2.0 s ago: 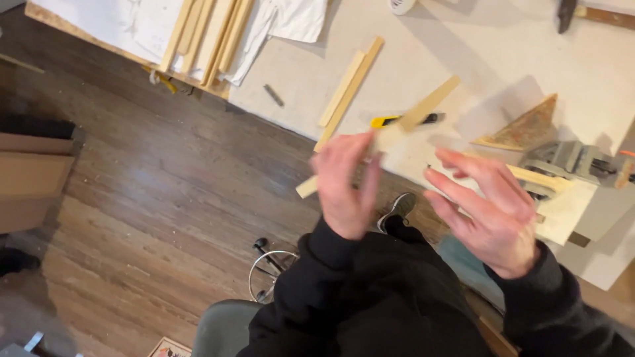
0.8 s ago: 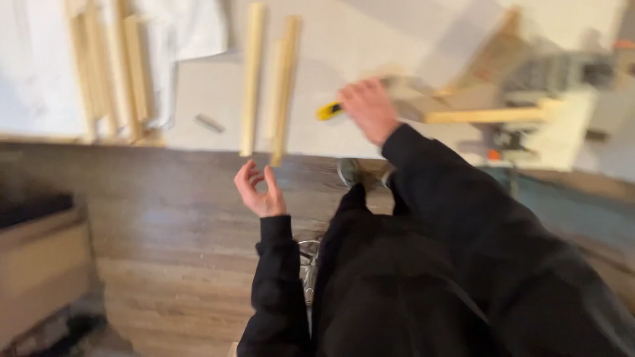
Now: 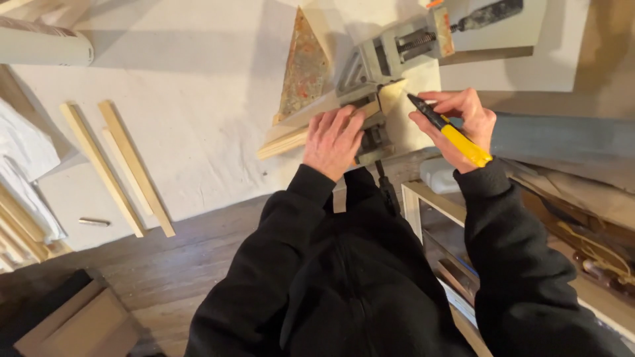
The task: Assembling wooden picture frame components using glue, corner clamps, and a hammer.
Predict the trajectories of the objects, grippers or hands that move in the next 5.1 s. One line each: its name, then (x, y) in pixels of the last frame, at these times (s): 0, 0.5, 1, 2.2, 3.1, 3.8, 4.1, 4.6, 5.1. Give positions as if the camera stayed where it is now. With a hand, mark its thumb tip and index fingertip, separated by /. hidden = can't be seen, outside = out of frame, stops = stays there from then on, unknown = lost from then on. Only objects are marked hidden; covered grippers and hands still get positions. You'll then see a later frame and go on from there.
long wooden strip: (137, 168) (137, 168) (137, 168) (137, 168) (136, 124) (137, 157) (118, 179) (90, 182) (150, 162)
short wooden strip: (127, 172) (127, 172) (127, 172) (127, 172) (127, 172) (127, 172) (139, 133) (89, 171) (144, 144)
yellow and black utility knife: (449, 130) (418, 142) (427, 130) (411, 158) (161, 150) (231, 111) stops
left hand: (358, 130)/(362, 110) (359, 129)/(363, 110) (359, 128)/(364, 109) (345, 175)/(348, 173) (173, 139)/(165, 137) (159, 155)/(146, 143) (144, 182)/(140, 167) (144, 182)/(118, 164) (208, 167)/(175, 133)
right hand: (413, 114)/(440, 107) (403, 125)/(399, 111) (412, 128)/(401, 113) (391, 161)/(382, 153) (199, 164)/(185, 159) (184, 128)/(189, 122) (184, 135)/(169, 135) (153, 145)/(154, 132) (198, 127)/(205, 110)

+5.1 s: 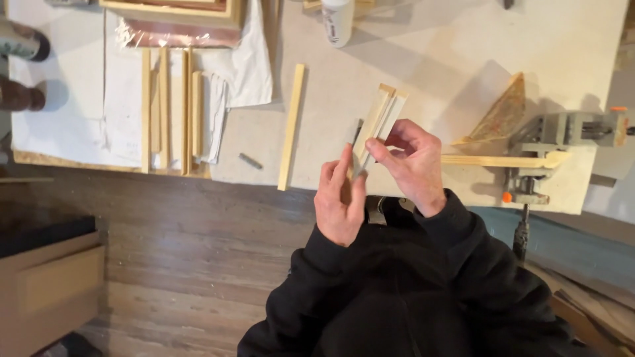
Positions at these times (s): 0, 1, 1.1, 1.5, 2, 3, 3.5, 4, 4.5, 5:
long wooden strip: (359, 154) (435, 127) (445, 118) (446, 110) (449, 107) (443, 115) (369, 162) (255, 273) (259, 261) (264, 274)
short wooden strip: (380, 137) (432, 137) (434, 136) (430, 134) (433, 134) (425, 138) (370, 159) (277, 253) (293, 225) (307, 231)
white glue bottle: (337, 18) (337, 18) (337, 18) (337, 18) (337, 18) (337, 18) (337, 18) (302, 13) (458, 61) (423, 178)
left hand: (357, 178)/(349, 142) (415, 166)/(421, 129) (424, 158)/(427, 120) (428, 146)/(430, 113) (426, 147)/(433, 113) (428, 145)/(431, 115) (375, 163)/(369, 139) (281, 253)/(264, 239) (295, 229)/(284, 213) (308, 232)/(299, 213)
right hand: (370, 143)/(373, 132) (449, 110)/(449, 100) (447, 110)/(447, 99) (441, 111)/(443, 100) (443, 114)/(445, 104) (436, 126)/(453, 92) (422, 99)/(416, 101) (330, 25)/(288, 17) (401, 115)/(412, 73) (398, 191)/(429, 144)

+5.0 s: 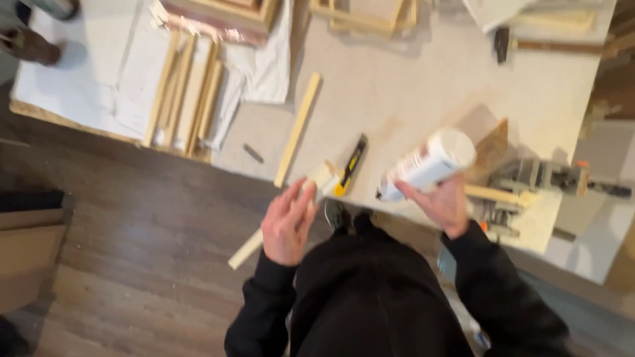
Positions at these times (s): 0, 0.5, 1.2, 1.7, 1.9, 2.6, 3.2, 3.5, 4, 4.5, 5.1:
long wooden strip: (281, 214) (301, 207) (307, 201) (307, 201) (307, 200) (302, 205) (297, 205) (297, 194) (322, 190) (327, 194) (332, 194)
short wooden strip: (311, 201) (332, 204) (339, 202) (339, 202) (340, 201) (336, 204) (331, 196) (330, 191) (359, 195) (365, 201) (371, 201)
white glue bottle: (429, 166) (490, 98) (484, 100) (478, 98) (480, 98) (443, 43) outside (367, 27) stops
left hand: (313, 201)/(311, 179) (336, 214)/(339, 183) (342, 213)/(349, 181) (343, 214)/(349, 183) (343, 213)/(350, 182) (340, 214)/(345, 184) (334, 212)/(333, 179) (332, 204)/(332, 169) (353, 211)/(364, 175) (360, 214)/(373, 181) (364, 215)/(377, 182)
right hand: (404, 175)/(439, 137) (492, 123)/(492, 91) (485, 123)/(494, 98) (478, 118)/(489, 99) (481, 119)/(493, 101) (427, 59)/(449, 24) (377, 23)/(374, 19) (360, 65)/(344, 61) (429, 183)/(404, 167) (441, 197)/(423, 181) (437, 196)/(422, 180)

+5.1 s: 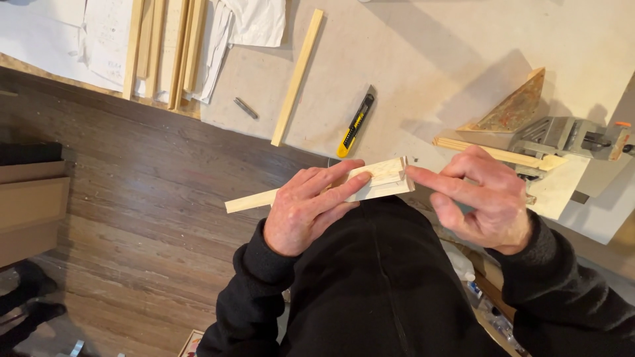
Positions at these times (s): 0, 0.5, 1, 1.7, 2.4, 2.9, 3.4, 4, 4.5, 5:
long wooden strip: (315, 185) (312, 185) (313, 189) (317, 183) (322, 182) (319, 188) (333, 193) (438, 219) (513, 243) (527, 238)
short wooden strip: (357, 193) (356, 193) (354, 199) (357, 195) (359, 193) (358, 193) (372, 197) (501, 227) (585, 253) (595, 246)
left hand: (351, 208)/(364, 173) (351, 208)/(363, 174) (349, 212)/(361, 176) (353, 210)/(365, 175) (353, 209)/(363, 171) (348, 207)/(356, 174) (355, 206)/(366, 174) (461, 232)/(483, 206) (532, 250)/(558, 226) (546, 252)/(579, 229)
right hand: (434, 189)/(416, 171) (431, 205)/(406, 186) (442, 174)/(422, 156) (445, 170)/(417, 153) (437, 222)/(416, 183) (391, 203)/(386, 187) (398, 225)/(397, 205) (547, 222)/(527, 247) (612, 200)/(602, 212) (633, 220)/(630, 231)

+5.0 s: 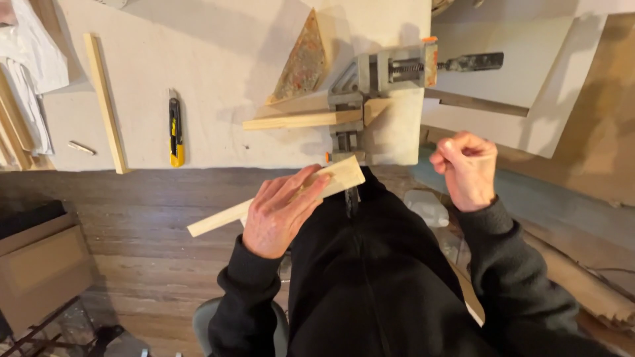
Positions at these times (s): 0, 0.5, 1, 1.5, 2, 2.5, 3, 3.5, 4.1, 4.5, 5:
long wooden strip: (273, 196) (279, 190) (276, 175) (318, 162) (352, 41) (346, 38) (340, 36) (337, 34) (339, 38) (339, 39) (343, 34)
short wooden strip: (310, 194) (315, 194) (312, 189) (346, 194) (295, 120) stops
paint-stained triangular block: (302, 64) (302, 64) (302, 64) (302, 64) (302, 64) (302, 64) (296, 65) (320, 76) (325, 82) (325, 80) (329, 79)
left hand: (315, 204)/(323, 176) (320, 200)/(332, 172) (326, 189)/(346, 169) (351, 214)/(380, 197) (307, 130)/(314, 107) (288, 111)/(285, 99) (278, 82)/(277, 53) (303, 84)/(307, 57) (307, 86)/(311, 65) (307, 83)/(308, 65) (311, 92)/(303, 62)
right hand: (449, 145)/(448, 159) (458, 150)/(453, 165) (437, 146)/(426, 163) (340, 174)/(331, 170) (349, 30)/(351, 24) (343, 32)/(355, 7) (343, 32)/(348, 9) (339, 33)/(345, 10) (343, 33)/(346, 11) (343, 31)/(345, 11) (346, 31)/(350, 9)

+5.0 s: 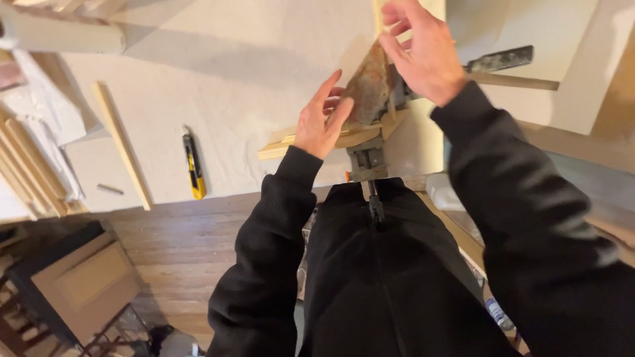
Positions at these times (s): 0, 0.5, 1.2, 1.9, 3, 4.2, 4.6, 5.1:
short wooden strip: (335, 133) (337, 132) (331, 135) (318, 129) stops
paint-stained triangular block: (368, 89) (377, 102) (365, 102) (358, 94) stops
black clamp screw handle: (377, 210) (377, 210) (377, 210) (377, 210) (361, 212) (353, 220) stops
left hand: (350, 105)/(340, 74) (317, 152)/(327, 130) (312, 154)/(320, 140) (344, 149)/(357, 133) (351, 138)/(353, 131) (370, 159)/(377, 124) (370, 157)/(380, 126) (369, 160)/(377, 132)
right hand: (385, 37)/(390, 11) (378, 129)/(360, 90) (367, 126)/(359, 88) (368, 114)/(361, 93) (374, 206)/(356, 200) (374, 33)/(378, 26) (378, 33)/(387, 1) (473, 120)/(484, 85)

